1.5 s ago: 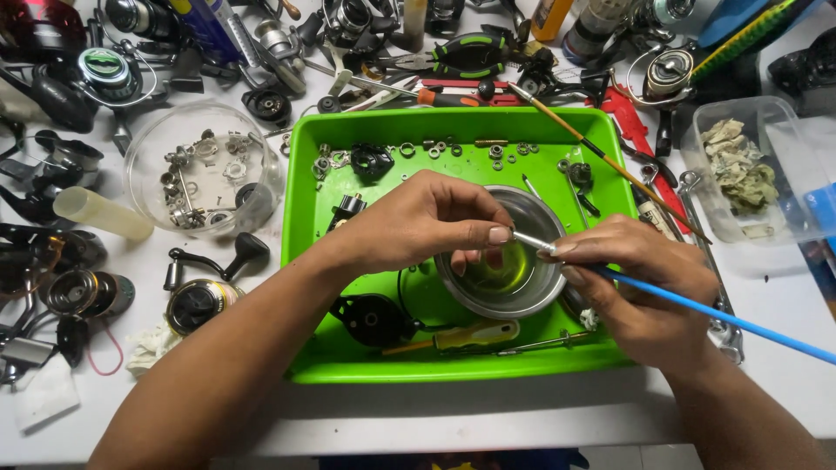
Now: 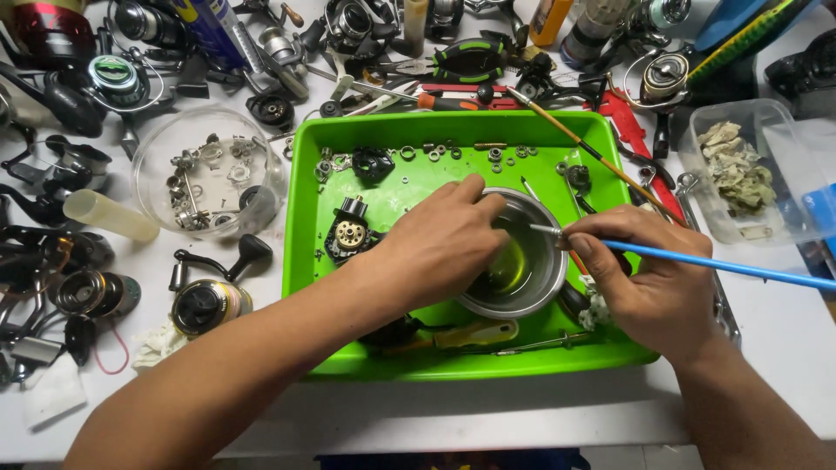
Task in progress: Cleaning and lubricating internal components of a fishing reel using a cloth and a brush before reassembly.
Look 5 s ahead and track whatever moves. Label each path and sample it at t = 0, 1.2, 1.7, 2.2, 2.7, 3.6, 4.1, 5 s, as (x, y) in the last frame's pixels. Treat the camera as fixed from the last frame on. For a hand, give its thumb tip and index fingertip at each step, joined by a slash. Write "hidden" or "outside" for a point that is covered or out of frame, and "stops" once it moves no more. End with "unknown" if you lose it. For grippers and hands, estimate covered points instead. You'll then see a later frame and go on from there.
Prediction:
blue-handled paintbrush: (692, 260) (767, 262) (768, 263) (778, 247) (702, 208) (559, 108) (597, 152) (597, 152)
crumpled white wiping cloth: (596, 308) (596, 308) (596, 308) (596, 308) (596, 308) (596, 308) (596, 308) (494, 225)
left hand: (493, 251)/(480, 249) (506, 252)/(483, 255) (496, 247)/(486, 255) (517, 250)/(519, 238) (506, 262)/(503, 248) (482, 259)/(480, 241) (494, 263)/(494, 251) (471, 242)/(469, 229)
right hand: (574, 236)/(571, 234) (616, 229)/(611, 227) (619, 228)/(612, 227) (649, 203)/(651, 193) (703, 165)/(672, 128) (569, 115)/(585, 110) (611, 290)/(585, 258) (503, 257)/(498, 224)

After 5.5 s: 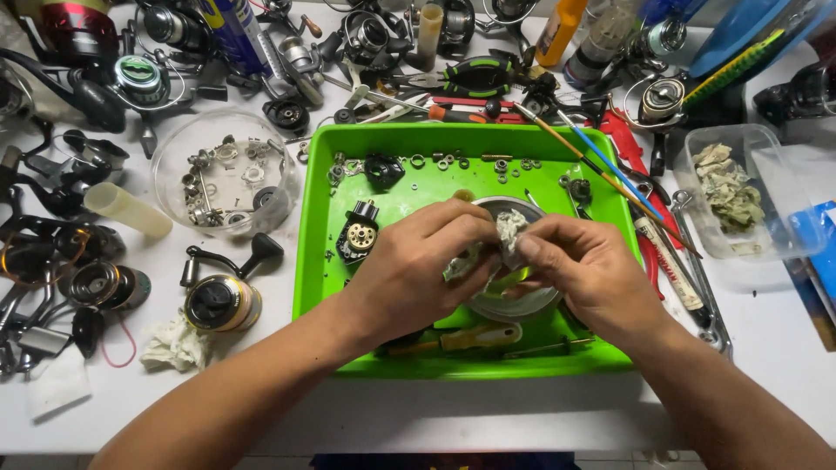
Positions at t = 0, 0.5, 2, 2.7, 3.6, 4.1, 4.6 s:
crumpled white wiping cloth: (504, 239) (498, 252) (510, 245) (515, 248) (521, 269) (512, 251) (516, 255)
left hand: (497, 254)/(493, 239) (501, 272)/(516, 214) (482, 258)/(495, 237) (448, 234)/(470, 139) (480, 275)/(500, 190) (493, 271)/(493, 183) (483, 267)/(493, 267)
right hand: (524, 245)/(512, 255) (519, 249)/(514, 232) (514, 252)/(512, 235) (515, 261)/(526, 242) (523, 290)/(536, 264) (513, 271)/(525, 247) (513, 264)/(509, 254)

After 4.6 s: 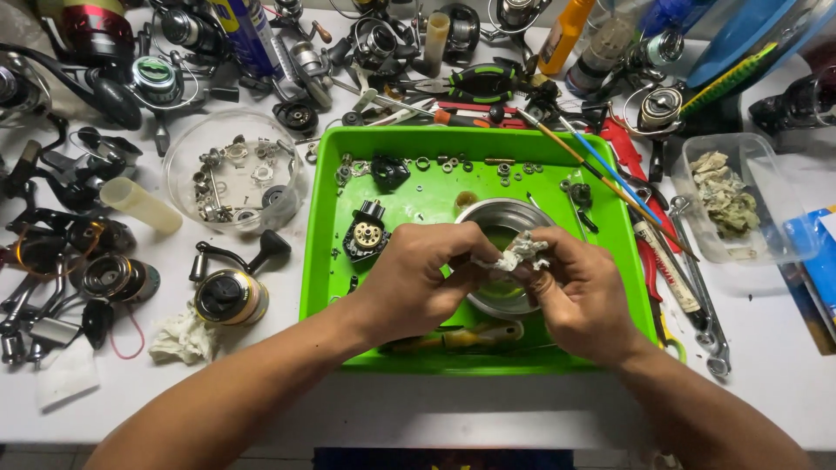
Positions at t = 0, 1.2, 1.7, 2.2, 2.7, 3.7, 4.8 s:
crumpled white wiping cloth: (519, 253) (510, 246) (515, 247) (513, 256) (503, 241) (502, 239) (517, 243)
left hand: (487, 264)/(497, 264) (484, 247)/(500, 241) (493, 255)/(505, 233) (507, 274)/(518, 251) (497, 243)/(499, 238) (490, 251)/(499, 219) (504, 263)/(515, 247)
right hand: (515, 262)/(512, 253) (514, 261)/(514, 242) (521, 265)/(535, 237) (527, 249)/(543, 239) (506, 260)/(518, 248) (520, 257)/(524, 241) (518, 265)/(530, 251)

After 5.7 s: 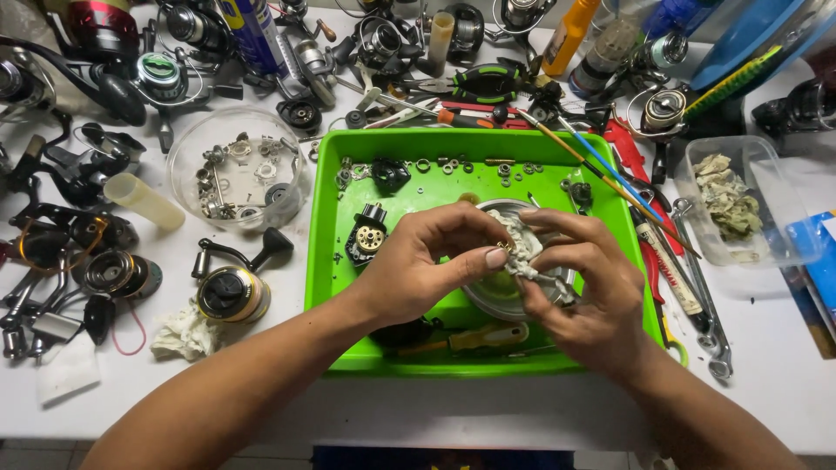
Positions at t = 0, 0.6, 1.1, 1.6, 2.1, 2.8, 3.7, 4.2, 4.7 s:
crumpled white wiping cloth: (525, 251) (524, 248) (538, 244) (534, 249) (539, 253) (539, 249) (533, 271) (538, 270) (548, 274)
small brass ring bushing: (504, 248) (507, 252) (503, 243) (523, 274) (514, 255) (504, 249) (520, 281) (509, 263) (505, 264)
left hand: (503, 255)/(512, 235) (503, 260)/(512, 237) (499, 253)/(507, 230) (513, 283)/(528, 260) (508, 261)/(515, 237) (502, 260)/(505, 246) (515, 293)/(522, 278) (498, 275)/(508, 257) (506, 278)/(519, 253)
right hand: (518, 269)/(537, 263) (519, 272)/(532, 247) (561, 245)/(565, 226) (521, 277)/(536, 236) (535, 262)/(544, 244) (533, 262)/(539, 230) (503, 284)/(511, 240) (529, 264)/(513, 245) (521, 276)/(521, 243)

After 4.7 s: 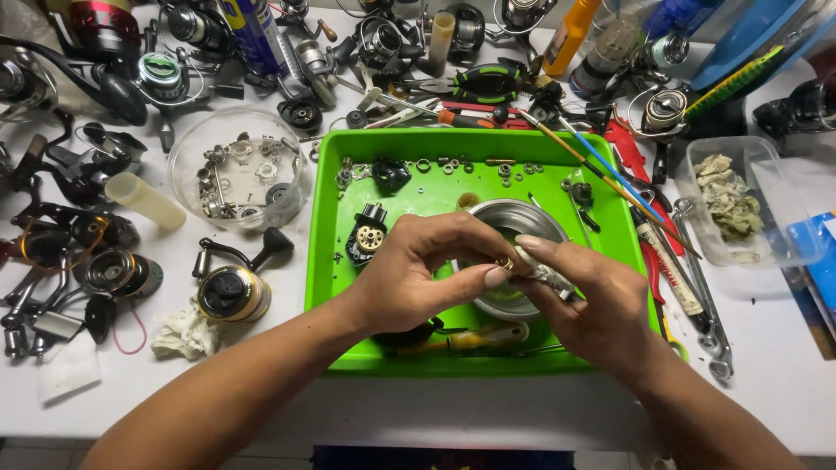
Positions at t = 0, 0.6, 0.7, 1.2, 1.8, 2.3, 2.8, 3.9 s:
small brass ring bushing: (504, 264) (500, 262) (501, 266) (501, 266) (520, 261) (523, 267) (518, 267) (515, 274)
left hand: (505, 278)/(519, 252) (501, 279)/(511, 257) (506, 281)/(516, 262) (503, 281)/(510, 261) (510, 273)/(523, 250) (510, 282)/(529, 248) (514, 278)/(514, 271) (508, 269)/(519, 269)
right hand: (521, 276)/(521, 242) (525, 269)/(523, 245) (526, 269)/(522, 254) (527, 265)/(516, 239) (532, 286)/(540, 268) (533, 288)/(551, 255) (525, 284)/(529, 266) (528, 274)/(521, 267)

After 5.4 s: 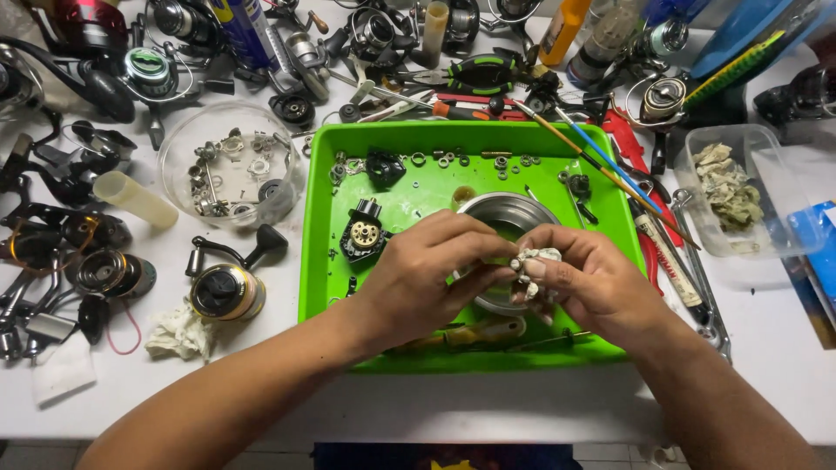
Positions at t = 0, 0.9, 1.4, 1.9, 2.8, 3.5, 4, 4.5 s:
crumpled white wiping cloth: (536, 268) (536, 276) (595, 227) (597, 233) hidden hidden hidden hidden
small brass ring bushing: (515, 264) hidden hidden hidden (198, 134) hidden hidden hidden
small steel bowl: (507, 253) (507, 253) (507, 253) (507, 256) (499, 235) (225, 125) (215, 150) (222, 161)
left hand: (510, 265)/(515, 248) (508, 287)/(503, 277) (451, 196)/(459, 203) (439, 187)/(444, 187) (201, 146)/(203, 144) (87, 107)/(90, 109) (138, 114)/(141, 117) (173, 128)/(175, 134)
right hand: (528, 267)/(517, 264) (527, 279)/(525, 279) (592, 209)/(583, 201) (549, 226)/(563, 214) (550, 204)/(548, 219) (292, 94)/(315, 122) (258, 116)/(274, 152) (256, 119)/(293, 148)

